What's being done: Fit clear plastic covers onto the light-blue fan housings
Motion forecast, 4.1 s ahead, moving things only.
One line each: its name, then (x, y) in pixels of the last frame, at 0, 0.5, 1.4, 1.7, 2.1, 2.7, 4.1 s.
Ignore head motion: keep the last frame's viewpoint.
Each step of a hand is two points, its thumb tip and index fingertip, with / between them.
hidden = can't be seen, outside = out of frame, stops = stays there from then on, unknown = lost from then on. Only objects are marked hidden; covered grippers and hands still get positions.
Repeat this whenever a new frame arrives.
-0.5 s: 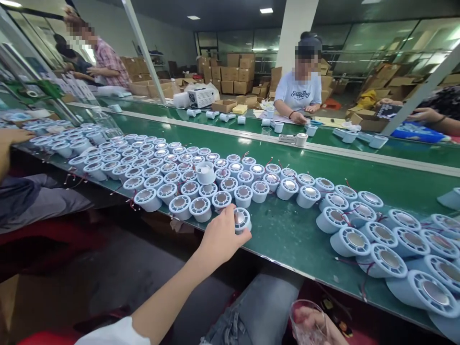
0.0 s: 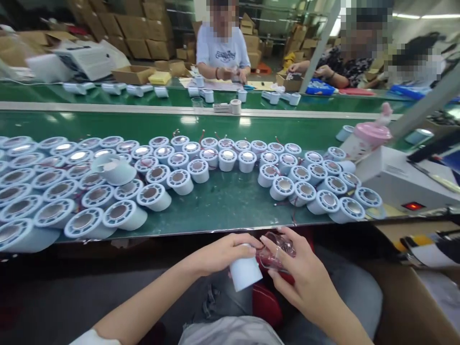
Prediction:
light-blue fan housing: (245, 269) (267, 257) (279, 267) (283, 273) (285, 276) (284, 277) (371, 253)
clear plastic cover: (275, 252) (286, 257) (291, 272) (294, 277) (297, 280) (296, 281) (380, 267)
left hand: (260, 252)/(265, 256) (277, 271)/(280, 249) (281, 296)/(285, 244) (281, 312)/(294, 251) (281, 315)/(296, 253) (279, 314)/(300, 256) (378, 264)/(377, 231)
right hand: (275, 265)/(260, 239) (292, 269)/(283, 269) (293, 294)/(288, 263) (297, 298)/(293, 263) (304, 290)/(297, 261) (305, 267)/(292, 265) (366, 272)/(386, 264)

